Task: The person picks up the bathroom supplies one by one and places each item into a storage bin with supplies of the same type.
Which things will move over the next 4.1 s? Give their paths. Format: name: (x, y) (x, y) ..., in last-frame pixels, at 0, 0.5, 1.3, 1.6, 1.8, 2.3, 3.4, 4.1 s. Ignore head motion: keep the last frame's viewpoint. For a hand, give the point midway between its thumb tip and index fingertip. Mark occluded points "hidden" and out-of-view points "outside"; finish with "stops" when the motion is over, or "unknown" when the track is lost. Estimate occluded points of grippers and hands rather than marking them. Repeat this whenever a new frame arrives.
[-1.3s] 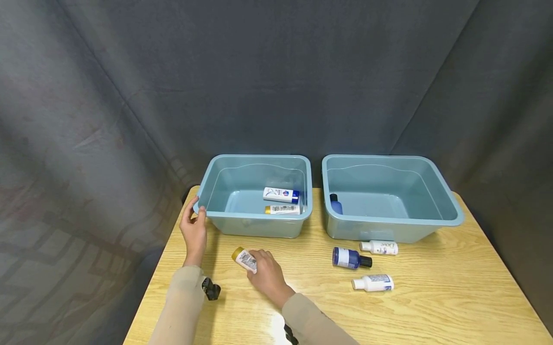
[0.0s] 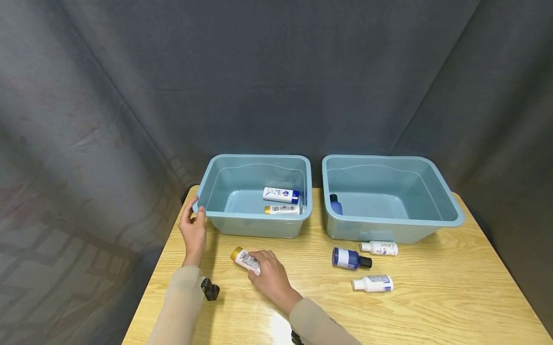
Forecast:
white bottle with gold cap: (249, 262) (249, 260) (246, 254) (244, 251) (243, 248) (242, 243) (248, 225) (253, 214)
right hand: (252, 266) (252, 264) (249, 257) (247, 254) (246, 252) (246, 247) (251, 229) (256, 217)

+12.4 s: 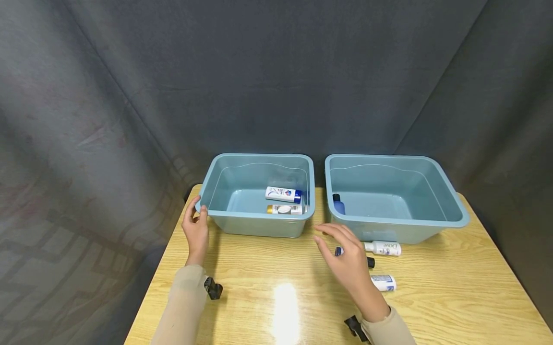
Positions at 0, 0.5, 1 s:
right hand: (319, 235) (331, 239) (342, 243)

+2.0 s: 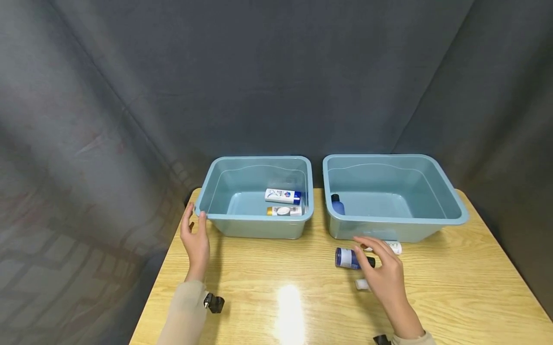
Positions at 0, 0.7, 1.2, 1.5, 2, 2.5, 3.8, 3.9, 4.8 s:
left hand: (197, 209) (197, 219) (230, 224) (244, 226) (267, 229) (280, 231) (323, 228) (326, 227) (337, 219)
right hand: (360, 247) (375, 252) (384, 253) (388, 254) (398, 258) (403, 260) (406, 265) (406, 265) (402, 267)

